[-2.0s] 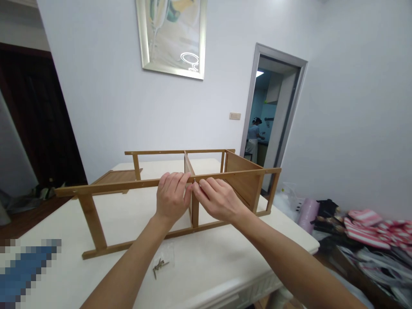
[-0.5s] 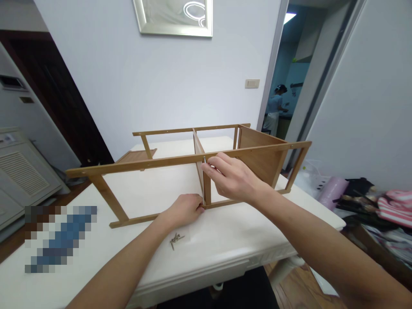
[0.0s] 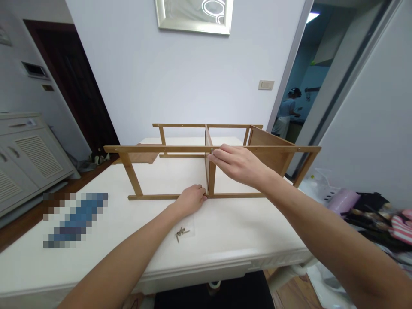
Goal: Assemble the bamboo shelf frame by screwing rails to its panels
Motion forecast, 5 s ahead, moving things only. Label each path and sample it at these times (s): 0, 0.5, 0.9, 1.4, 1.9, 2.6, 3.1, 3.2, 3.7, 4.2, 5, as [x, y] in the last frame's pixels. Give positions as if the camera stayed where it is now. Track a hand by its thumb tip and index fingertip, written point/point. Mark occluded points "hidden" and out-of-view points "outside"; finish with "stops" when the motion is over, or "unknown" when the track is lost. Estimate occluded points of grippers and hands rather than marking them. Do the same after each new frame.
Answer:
bamboo shelf frame: [210, 165] [208, 160] [209, 159] [210, 158] [211, 156] stops
metal hex key: [211, 154] [208, 189] [215, 187] [219, 186] [222, 183] [222, 182] [216, 187] stops
left hand: [204, 195]/[203, 198] [205, 192]/[203, 194] [205, 191]/[203, 191] [204, 188]/[203, 189] [213, 192]/[211, 197] [200, 177]/[210, 183] [200, 178]/[210, 183] [199, 177]/[210, 183] [200, 177]/[212, 182] [200, 177]/[212, 183] [203, 180]/[210, 183]
right hand: [218, 159]/[212, 161] [218, 187]/[212, 188] [221, 186]/[220, 186] [223, 186]/[223, 189] [224, 184]/[223, 188] [226, 184]/[223, 186] [222, 193]/[217, 190] [221, 193]/[217, 191] [221, 195]/[215, 191] [219, 197]/[216, 198] [220, 196]/[216, 195]

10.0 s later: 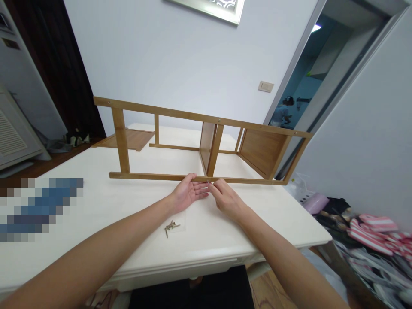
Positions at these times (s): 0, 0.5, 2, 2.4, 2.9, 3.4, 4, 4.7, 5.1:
metal hex key: [210, 184] [211, 184] [210, 186] [211, 187] [211, 188] [211, 188] [211, 185] [198, 214] [194, 217]
right hand: [215, 190]/[207, 191] [213, 189]/[210, 186] [214, 192]/[211, 189] [213, 193]/[216, 195] [213, 192]/[216, 195] [215, 191]/[218, 199] [214, 192]/[210, 192] [200, 220]/[200, 221] [199, 224]/[194, 224]

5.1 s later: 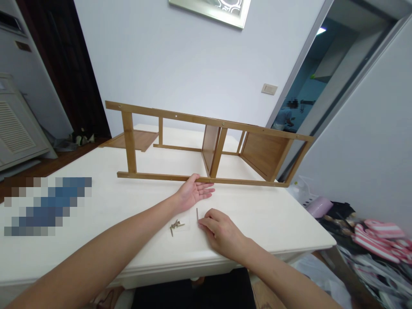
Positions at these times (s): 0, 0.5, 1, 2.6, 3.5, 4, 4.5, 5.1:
bamboo shelf frame: [213, 150] [213, 151] [211, 150] [220, 141] [221, 139] [219, 140] [214, 136] [212, 136]
left hand: [200, 175]/[209, 181] [201, 175]/[210, 181] [199, 172]/[209, 181] [170, 172]/[167, 175] [205, 168]/[204, 173] [160, 158]/[160, 155] [162, 169]/[163, 172] [161, 160]/[159, 168]
right hand: [203, 225]/[198, 225] [212, 213]/[206, 207] [226, 181]/[224, 181] [237, 169]/[232, 169] [232, 163]/[236, 160] [225, 171]/[230, 164] [233, 165]/[233, 158] [234, 168]/[236, 171]

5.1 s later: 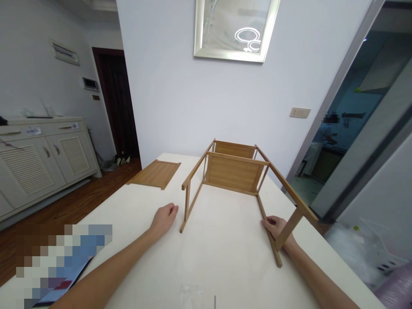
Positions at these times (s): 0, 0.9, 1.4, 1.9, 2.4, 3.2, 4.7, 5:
bamboo shelf panel: [155, 173] [153, 174] [150, 175] [162, 138] [220, 164] [239, 232] [236, 218] [238, 219]
left hand: [176, 206]/[175, 215] [164, 184]/[160, 184] [151, 175]/[147, 179] [153, 177]/[141, 182] [176, 221]/[158, 225] [190, 233]/[189, 236] [197, 209]/[197, 208] [198, 211]/[196, 210]
right hand: [263, 219]/[265, 222] [266, 212]/[265, 215] [275, 211]/[273, 215] [334, 206]/[329, 202] [317, 186]/[313, 168] [276, 257]/[272, 251] [270, 243]/[270, 247] [272, 243]/[269, 239]

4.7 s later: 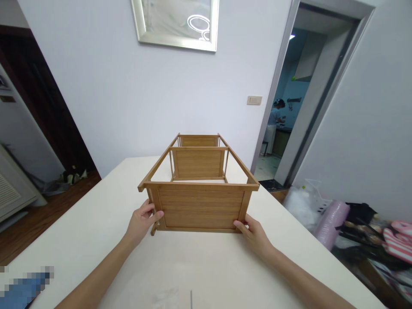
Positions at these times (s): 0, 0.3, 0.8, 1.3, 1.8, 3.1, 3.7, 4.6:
left hand: [162, 210]/[163, 208] [163, 211]/[162, 211] [162, 213]/[168, 200] [161, 215]/[167, 203] [162, 214]/[165, 202] [161, 215]/[165, 201] [166, 215]/[167, 205] [165, 215]/[167, 206]
right hand: [236, 219]/[237, 223] [237, 219]/[236, 217] [238, 218]/[235, 215] [239, 219]/[236, 215] [238, 205]/[237, 196] [239, 220]/[236, 204] [236, 217]/[235, 205] [233, 214]/[235, 211]

